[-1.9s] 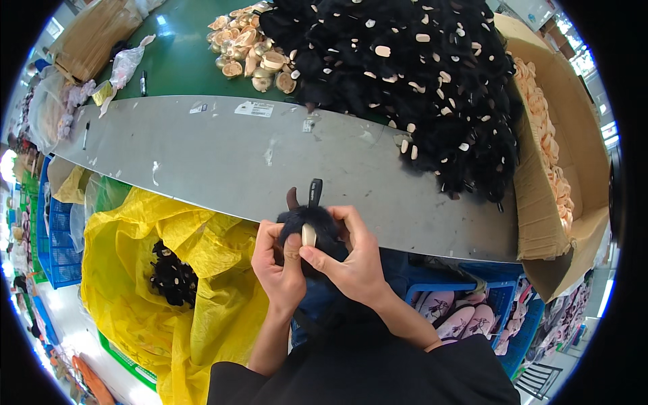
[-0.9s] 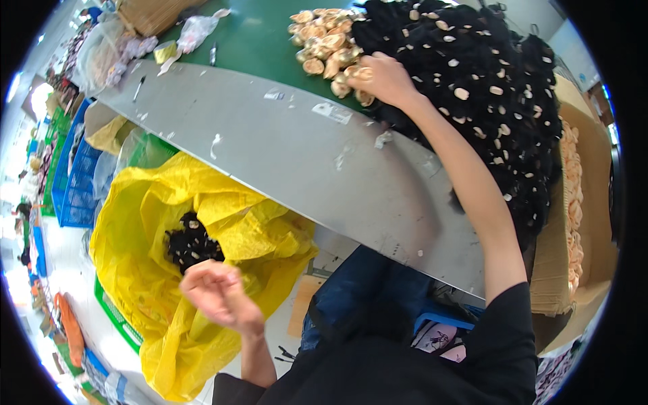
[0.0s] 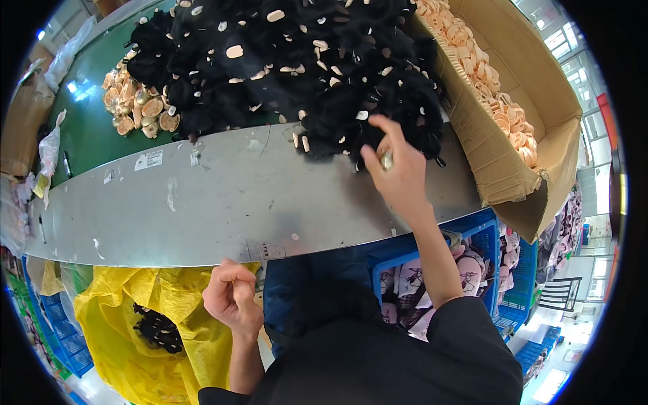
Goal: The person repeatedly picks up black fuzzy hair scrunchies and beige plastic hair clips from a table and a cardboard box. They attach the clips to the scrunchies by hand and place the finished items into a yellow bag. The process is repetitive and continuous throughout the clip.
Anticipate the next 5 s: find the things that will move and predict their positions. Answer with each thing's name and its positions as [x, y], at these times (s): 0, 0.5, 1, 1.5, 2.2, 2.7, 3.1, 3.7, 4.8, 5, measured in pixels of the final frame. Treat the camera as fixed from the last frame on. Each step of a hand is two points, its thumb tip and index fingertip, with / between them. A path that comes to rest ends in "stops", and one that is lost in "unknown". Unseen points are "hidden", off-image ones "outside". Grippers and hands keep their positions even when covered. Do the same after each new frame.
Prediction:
gold domed plastic piece: [387, 159] [360, 147] [320, 230] [312, 249] [310, 264] [308, 275] [307, 272] [308, 270] hidden hidden
black furry plush piece: [329, 132] [311, 142] [272, 251] [266, 266] [282, 259] [272, 289] [271, 295] [272, 293] [262, 303] [264, 300]
left hand: [240, 279]/[248, 278] [286, 262]/[248, 223] [265, 269]/[256, 243] [251, 276]/[238, 242] [264, 319]/[278, 267] [247, 285]/[252, 262] [254, 308]/[263, 266] [241, 289]/[257, 262] [267, 308]/[256, 285] [266, 309]/[257, 292]
right hand: [367, 150]/[374, 122] [337, 135]/[337, 132] [285, 234]/[295, 230] [280, 246]/[298, 254] [268, 303]/[280, 301] [270, 280]/[273, 271] [270, 281]/[281, 274] [271, 272]/[285, 274] [257, 272]/[269, 266] [256, 264]/[271, 261]

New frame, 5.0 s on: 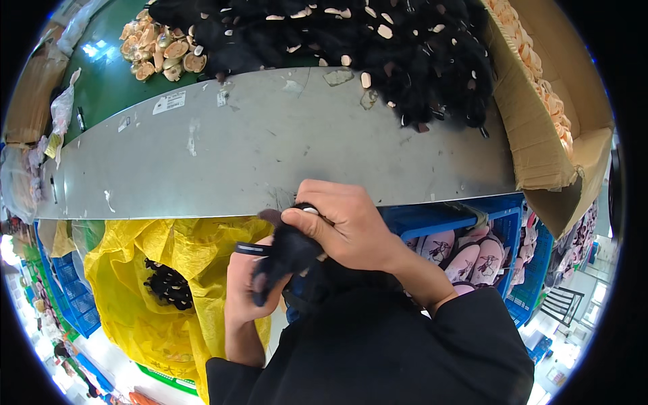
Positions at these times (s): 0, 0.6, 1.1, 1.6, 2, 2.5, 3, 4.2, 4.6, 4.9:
gold domed plastic piece: hidden [342, 214] [340, 218] [315, 234] [305, 223] [328, 230] [315, 206] [307, 226] [311, 219] [313, 220]
black furry plush piece: [289, 258] [256, 238] [257, 234] [263, 234] [270, 237] [282, 247] [297, 255] [277, 238] [280, 226] [285, 225]
left hand: [291, 269]/[283, 249] [273, 234]/[271, 230] [262, 226]/[264, 229] [279, 242]/[270, 219] [283, 241]/[281, 233] [289, 257]/[286, 238] [312, 272]/[306, 252] [283, 232]/[283, 229] [291, 226]/[279, 225] [302, 230]/[281, 224]
right hand: [289, 215]/[305, 214] [312, 217]/[325, 203] [320, 218]/[319, 198] [295, 239]/[293, 217] [284, 233]/[293, 195] [290, 265]/[302, 221] [287, 223]/[297, 202] [285, 235]/[296, 207] [291, 227]/[303, 189] [293, 223]/[301, 186]

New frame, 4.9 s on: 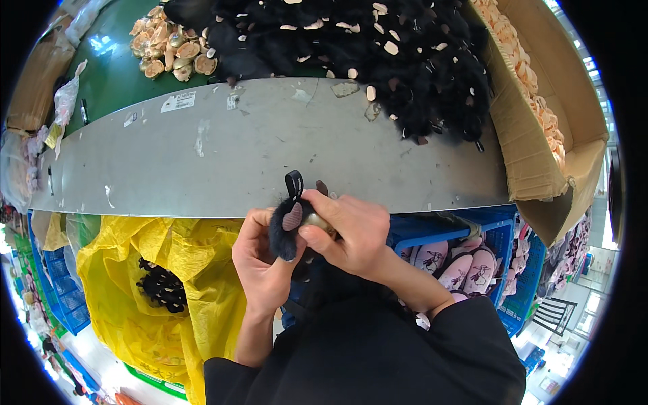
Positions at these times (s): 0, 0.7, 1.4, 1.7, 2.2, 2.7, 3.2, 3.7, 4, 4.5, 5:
gold domed plastic piece: [318, 224] [341, 302] [333, 327] hidden hidden hidden hidden hidden hidden hidden hidden
black furry plush piece: [291, 228] [311, 287] [316, 310] [316, 319] [306, 320] [307, 302] [301, 271] [279, 241] [323, 211] [316, 202] [297, 201]
left hand: [306, 233]/[287, 227] [311, 294]/[306, 276] [306, 312]/[307, 299] [306, 322]/[303, 309] [307, 337]/[286, 318] [313, 308]/[284, 305] [302, 274]/[282, 278] [294, 248]/[272, 230] [325, 233]/[293, 184] [307, 218]/[292, 193] [288, 221]/[276, 196]
right hand: [299, 226]/[308, 191] [355, 321]/[315, 266] [342, 339]/[320, 285] [334, 343]/[324, 302] [317, 319]/[323, 311] [313, 307]/[319, 295] [304, 269]/[314, 259] [294, 270]/[300, 246] [345, 233]/[346, 226] [527, 53]/[528, 50] [501, 91]/[507, 90]

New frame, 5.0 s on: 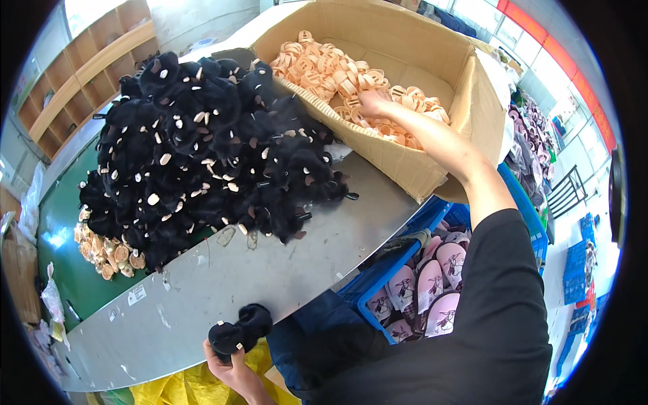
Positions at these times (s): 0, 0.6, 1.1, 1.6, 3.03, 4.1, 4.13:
black furry plush piece: [238, 330] [242, 339] [249, 335] [252, 331] [256, 364] [261, 376] [261, 376]
beige plastic backing clip: hidden hidden hidden hidden [226, 345] [248, 370] [250, 370]
left hand: [240, 345]/[223, 333] [240, 352]/[227, 341] [246, 348]/[233, 335] [248, 345]/[237, 331] [261, 359]/[240, 351] [260, 377]/[257, 357] [262, 376]/[257, 356]
right hand: [361, 113]/[366, 106] [336, 107]/[335, 91] [339, 120]/[341, 124] [370, 125]/[372, 123] [249, 375]/[206, 344] [267, 373]/[226, 374] [269, 371]/[227, 374]

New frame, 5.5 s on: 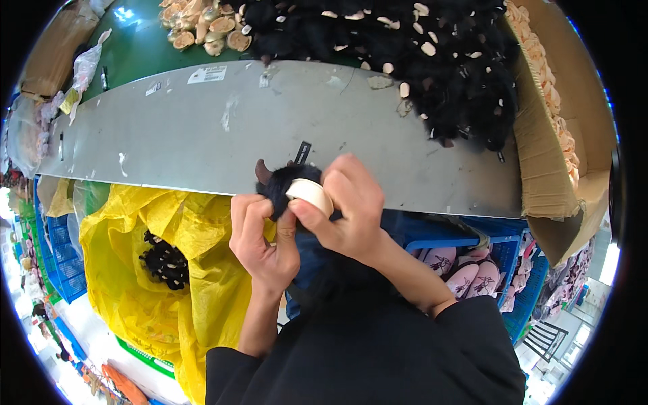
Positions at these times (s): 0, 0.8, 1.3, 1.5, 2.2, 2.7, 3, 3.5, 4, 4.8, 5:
black furry plush piece: [289, 190] [298, 179] [177, 264] [150, 263] hidden hidden hidden hidden hidden hidden hidden
gold domed plastic piece: hidden hidden [170, 36] [170, 36] [355, 59] [358, 199] [359, 199] [349, 198] [495, 143] [400, 228] [397, 217]
black furry plush piece: hidden hidden hidden hidden hidden hidden hidden hidden [444, 111] [343, 219] [337, 233]
left hand: [295, 208]/[281, 212] [305, 197]/[297, 205] [153, 265]/[153, 269] [141, 307]/[138, 308] [249, 233]/[242, 224] [350, 210]/[347, 201] [340, 211]/[345, 201] [349, 214]/[341, 195] [319, 217]/[327, 204] [344, 235]/[326, 189] [323, 251]/[311, 173]
right hand: [297, 202]/[333, 204] [315, 136]/[314, 137] [232, 59]/[244, 58] [237, 43]/[242, 29] [393, 62]/[377, 55] [364, 191]/[356, 179] [365, 218]/[359, 204] [372, 206]/[371, 171] [446, 127]/[450, 122] [367, 226]/[372, 209] [367, 208]/[374, 220]

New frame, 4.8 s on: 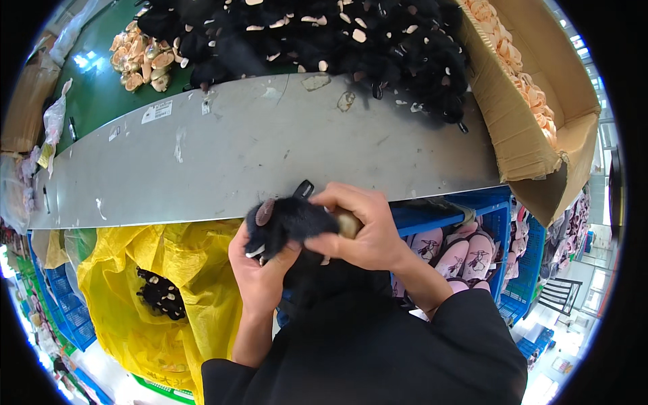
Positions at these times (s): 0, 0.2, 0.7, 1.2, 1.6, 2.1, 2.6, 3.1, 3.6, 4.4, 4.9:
gold domed plastic piece: [346, 225] [341, 214] [333, 222] [337, 230] [328, 236] [333, 230] [342, 238] [321, 224] [326, 237] [327, 237] [330, 241]
black furry plush piece: [291, 225] [285, 240] [282, 240] [276, 252] [281, 255] [283, 242] [296, 258] [280, 246] [263, 244] [276, 245] [278, 246]
left hand: [296, 240]/[273, 199] [268, 260]/[255, 187] [297, 257]/[279, 218] [253, 259]/[243, 217] [233, 253]/[257, 214] [293, 250]/[266, 213] [281, 279]/[287, 229] [286, 245]/[264, 209] [259, 234]/[249, 222] [274, 240]/[267, 231] [281, 241]/[274, 230]
right hand: [314, 228]/[319, 210] [311, 210]/[324, 220] [297, 213]/[311, 220] [301, 240]/[311, 228] [293, 240]/[303, 239] [296, 233]/[302, 233] [304, 244]/[315, 242] [290, 230]/[307, 222] [312, 232]/[299, 211] [307, 234]/[305, 220] [313, 241]/[304, 224]

